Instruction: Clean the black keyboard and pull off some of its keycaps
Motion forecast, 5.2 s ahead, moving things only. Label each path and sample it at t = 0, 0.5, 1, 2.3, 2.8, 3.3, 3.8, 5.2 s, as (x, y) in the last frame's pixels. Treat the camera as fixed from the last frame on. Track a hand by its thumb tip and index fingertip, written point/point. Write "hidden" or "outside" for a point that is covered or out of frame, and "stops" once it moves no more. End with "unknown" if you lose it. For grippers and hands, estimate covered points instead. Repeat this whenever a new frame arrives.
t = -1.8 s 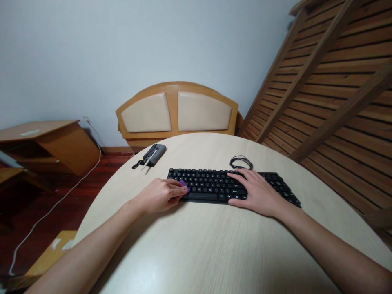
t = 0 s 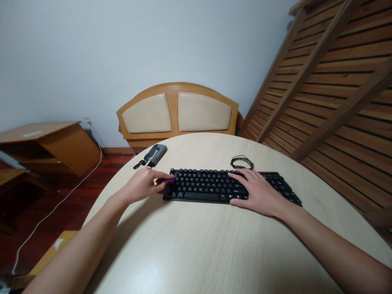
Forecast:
purple cleaning cloth: (170, 181) (178, 171) (177, 174) (174, 178) (177, 176) (178, 188) (180, 188) (184, 191)
left hand: (166, 182)/(175, 179) (175, 174)/(181, 170) (171, 179)/(180, 175) (171, 179)/(179, 177) (175, 178)/(181, 173) (176, 190)/(185, 186) (179, 190)/(180, 189) (184, 192)/(190, 189)

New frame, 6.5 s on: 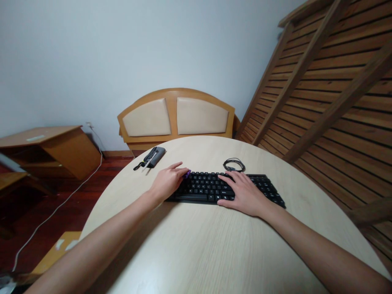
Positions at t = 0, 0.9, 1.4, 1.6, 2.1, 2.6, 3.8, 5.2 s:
purple cleaning cloth: (187, 174) (194, 179) (197, 182) (196, 190) (200, 174) (201, 179) (211, 176) (212, 174)
left hand: (179, 176)/(189, 172) (191, 177)/(197, 174) (193, 189)/(202, 184) (192, 199)/(204, 195) (194, 175)/(203, 171) (199, 186)/(207, 183) (205, 181)/(213, 178) (207, 174)/(216, 172)
right hand: (218, 202)/(219, 177) (218, 202)/(219, 176) (217, 202)/(218, 177) (218, 203)/(218, 177) (218, 203)/(219, 176) (218, 203)/(219, 177) (217, 203)/(218, 176) (236, 210)/(228, 174)

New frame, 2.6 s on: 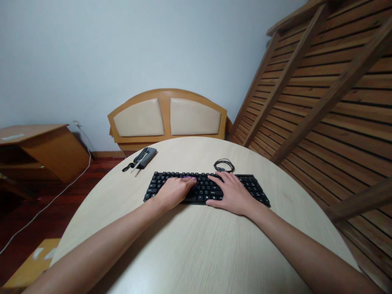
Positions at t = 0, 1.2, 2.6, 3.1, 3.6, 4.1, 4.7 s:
purple cleaning cloth: (192, 180) (201, 176) (202, 174) (203, 184) (209, 189) (207, 175) (221, 202)
left hand: (189, 186)/(197, 183) (195, 181)/(204, 179) (198, 175)/(206, 172) (201, 192)/(212, 189) (201, 189)/(214, 185) (210, 181)/(218, 179) (216, 202)/(226, 202)
right hand: (207, 203)/(209, 177) (206, 203)/(209, 176) (224, 209)/(218, 174) unknown

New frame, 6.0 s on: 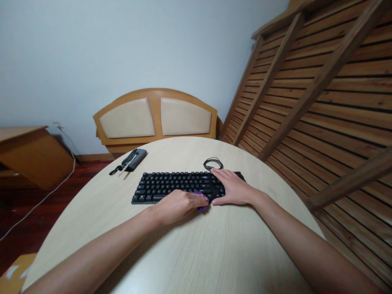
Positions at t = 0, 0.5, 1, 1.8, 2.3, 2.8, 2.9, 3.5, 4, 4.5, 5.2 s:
purple cleaning cloth: (201, 201) (186, 178) (188, 195) (189, 199) (226, 168) (214, 173) (214, 174) (216, 168) (214, 174) (219, 173) (220, 179)
left hand: (198, 206)/(211, 205) (185, 185)/(195, 182) (185, 204)/(199, 199) (189, 197)/(194, 197) (187, 200)/(190, 185) stops
right hand: (213, 205)/(210, 170) (213, 204)/(209, 170) (213, 204)/(209, 170) (194, 206)/(192, 195) (221, 167)/(219, 165) (217, 176)/(211, 174) (217, 178)/(210, 176) (218, 172)/(215, 168) (220, 178)/(209, 174) (226, 176)/(215, 174) (226, 182)/(218, 183)

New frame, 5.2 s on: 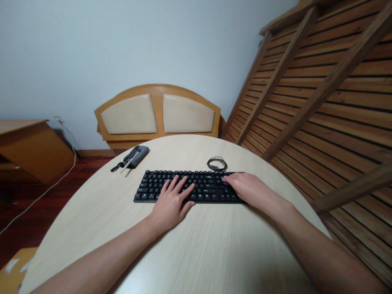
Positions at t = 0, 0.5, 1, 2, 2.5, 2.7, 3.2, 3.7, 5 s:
purple cleaning cloth: (225, 180) (220, 189) (217, 190) (230, 176) (237, 187) (242, 182) (235, 174) (246, 174) (265, 183)
right hand: (232, 183)/(223, 184) (228, 190)/(220, 190) (225, 194)/(219, 197) (235, 177)/(226, 175) (243, 188)/(233, 189) (245, 181)/(237, 181) (240, 177)/(231, 175) (247, 176)/(240, 176) (263, 178)/(263, 178)

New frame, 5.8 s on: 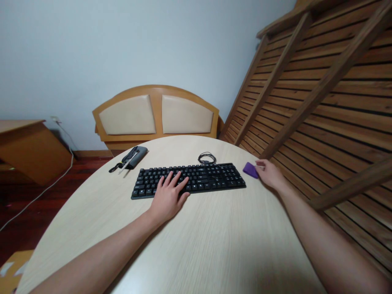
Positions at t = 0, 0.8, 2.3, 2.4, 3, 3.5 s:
black keyboard: (190, 180) (190, 180) (191, 178) (190, 178) (200, 184) (213, 193)
purple cleaning cloth: (251, 170) (251, 160) stops
thin white cleaning brush: (128, 163) (128, 163) (129, 159) (129, 159) (139, 159) (171, 169)
left hand: (187, 193)/(188, 178) (187, 192)/(188, 178) (128, 168)/(122, 166) (128, 168)/(122, 166) (127, 168)/(128, 168) (155, 172)/(153, 181)
right hand: (255, 165)/(253, 162) (242, 168)/(246, 166) (215, 184)/(211, 171) (216, 183)/(211, 171) (229, 185)/(219, 172) (222, 180)/(220, 173)

